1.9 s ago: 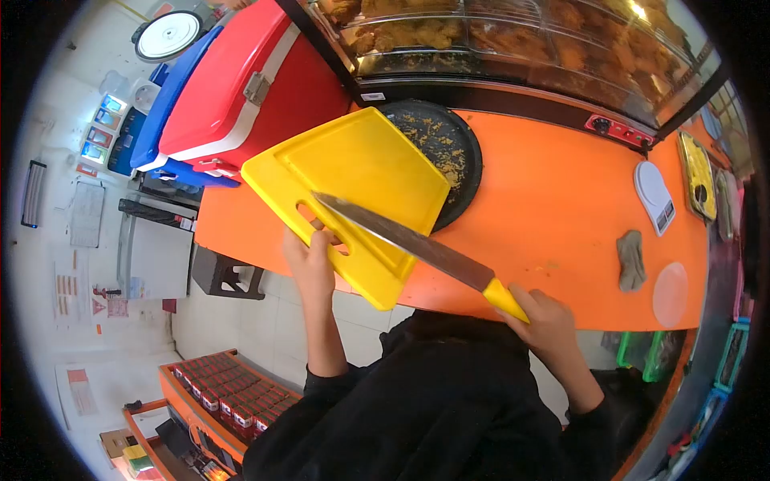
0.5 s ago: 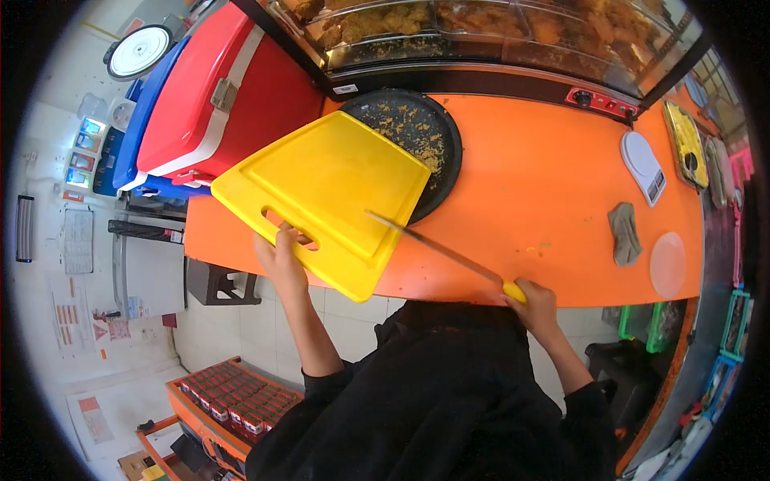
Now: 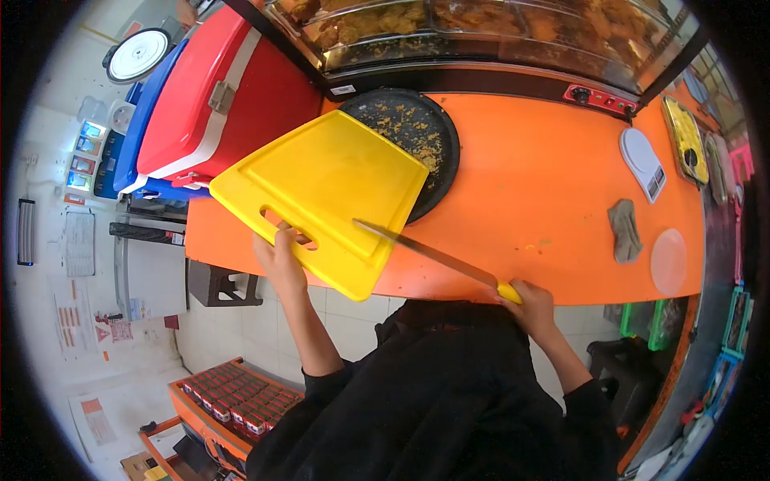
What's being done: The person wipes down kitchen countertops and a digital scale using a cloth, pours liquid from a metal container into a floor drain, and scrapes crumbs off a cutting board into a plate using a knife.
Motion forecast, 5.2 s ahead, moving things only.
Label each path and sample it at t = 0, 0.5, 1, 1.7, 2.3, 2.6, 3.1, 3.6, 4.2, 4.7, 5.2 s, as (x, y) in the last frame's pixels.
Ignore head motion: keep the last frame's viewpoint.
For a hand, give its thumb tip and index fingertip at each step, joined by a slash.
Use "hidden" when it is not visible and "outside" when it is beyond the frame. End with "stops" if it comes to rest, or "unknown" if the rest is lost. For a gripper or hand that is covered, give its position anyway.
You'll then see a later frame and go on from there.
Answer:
large knife with yellow handle: (445, 260) (438, 242) (366, 246) (356, 204) (380, 202) (371, 189) (403, 156) (399, 170) (422, 190) (500, 211) (491, 199)
left hand: (287, 230)/(269, 204) (292, 236)/(273, 208) (304, 244)/(290, 217) (307, 249)/(292, 221) (314, 255)/(293, 221) (306, 253)/(287, 223) (310, 260)/(289, 232) (301, 252)/(273, 221) (301, 253)/(275, 222) (295, 253)/(271, 224) (294, 250)/(270, 221)
right hand: (497, 301)/(513, 293) (490, 289)/(508, 281) (445, 282)/(463, 267) (422, 257)/(440, 241) (443, 251)/(461, 239) (433, 235)/(448, 223) (439, 201)/(448, 191) (445, 230)/(450, 213) (459, 240)/(466, 227) (532, 254)/(547, 241) (527, 239)/(542, 225)

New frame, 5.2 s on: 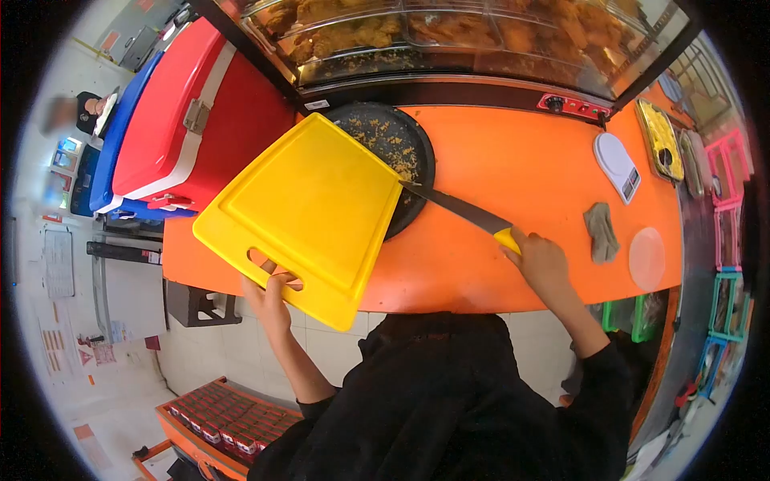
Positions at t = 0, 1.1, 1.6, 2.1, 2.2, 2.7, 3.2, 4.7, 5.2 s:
large knife with yellow handle: (469, 214) (369, 143) (413, 189) (312, 151) (309, 166) (384, 177) (396, 159) (456, 300) (467, 275)
left hand: (276, 276)/(250, 246) (289, 293)/(270, 267) (288, 299)/(273, 276) (294, 300)/(278, 275) (292, 298)/(276, 273) (292, 297)/(275, 269) (286, 292)/(271, 267) (257, 249)/(259, 240) (276, 262)/(257, 240)
right hand: (506, 251)/(520, 236) (408, 167)/(413, 181) (450, 192)/(458, 223) (369, 195)/(373, 171) (369, 215)/(373, 191) (436, 228)/(447, 211) (436, 214)/(449, 203) (514, 335)/(529, 318) (522, 320)/(538, 298)

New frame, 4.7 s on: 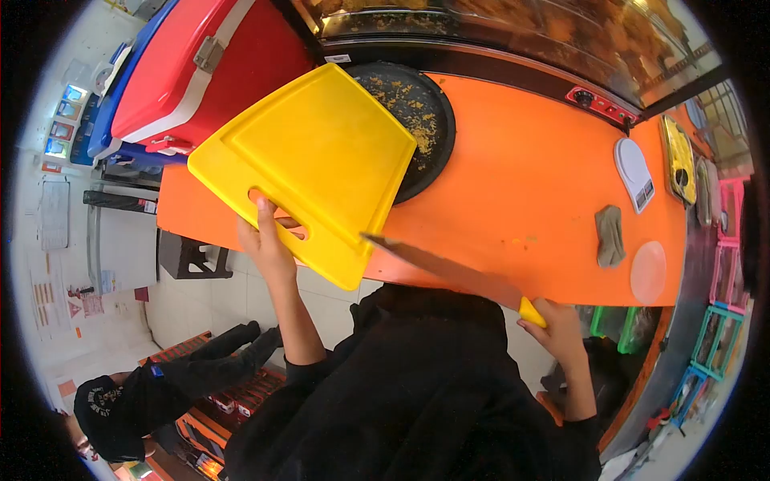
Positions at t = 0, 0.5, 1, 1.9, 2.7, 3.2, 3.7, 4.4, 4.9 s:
large knife with yellow handle: (463, 278) (480, 253) (463, 193) (469, 186) (457, 185) (453, 151) (468, 179) (468, 157) (439, 62)
left hand: (258, 197)/(261, 188) (277, 214)/(259, 187) (285, 215)/(267, 191) (283, 213)/(268, 189) (291, 213)/(282, 197) (283, 237)/(273, 214) (293, 241)/(285, 213) (292, 249)/(282, 220) (317, 258)/(306, 237)
right hand: (519, 324)/(536, 309) (533, 310)/(551, 289) (489, 242)/(505, 235) (490, 226)/(508, 215) (477, 232)/(491, 216) (471, 187)/(463, 198) (501, 193)/(494, 222) (511, 223)/(518, 208) (505, 114)/(515, 95)

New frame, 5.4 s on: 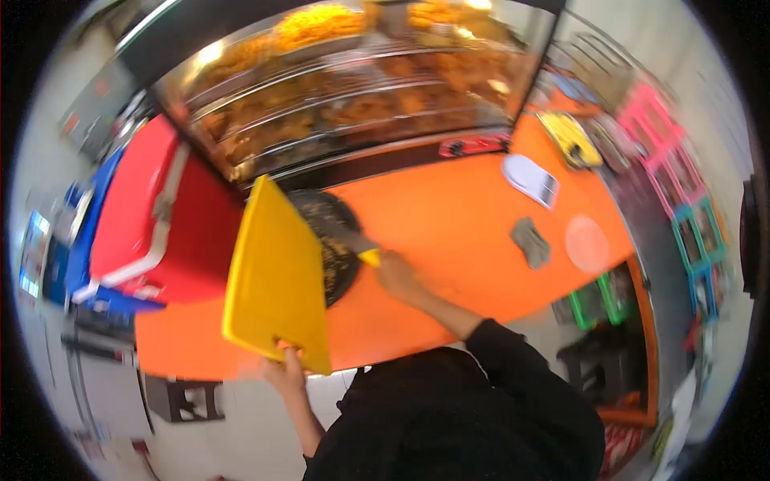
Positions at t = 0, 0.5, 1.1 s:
gray cloth: (529, 242) (529, 242) (530, 348)
left hand: (284, 347)/(278, 337) (275, 336)/(258, 319) (261, 329)/(247, 316)
right hand: (379, 265)/(383, 257) (471, 236)/(481, 226) (530, 352)/(533, 349)

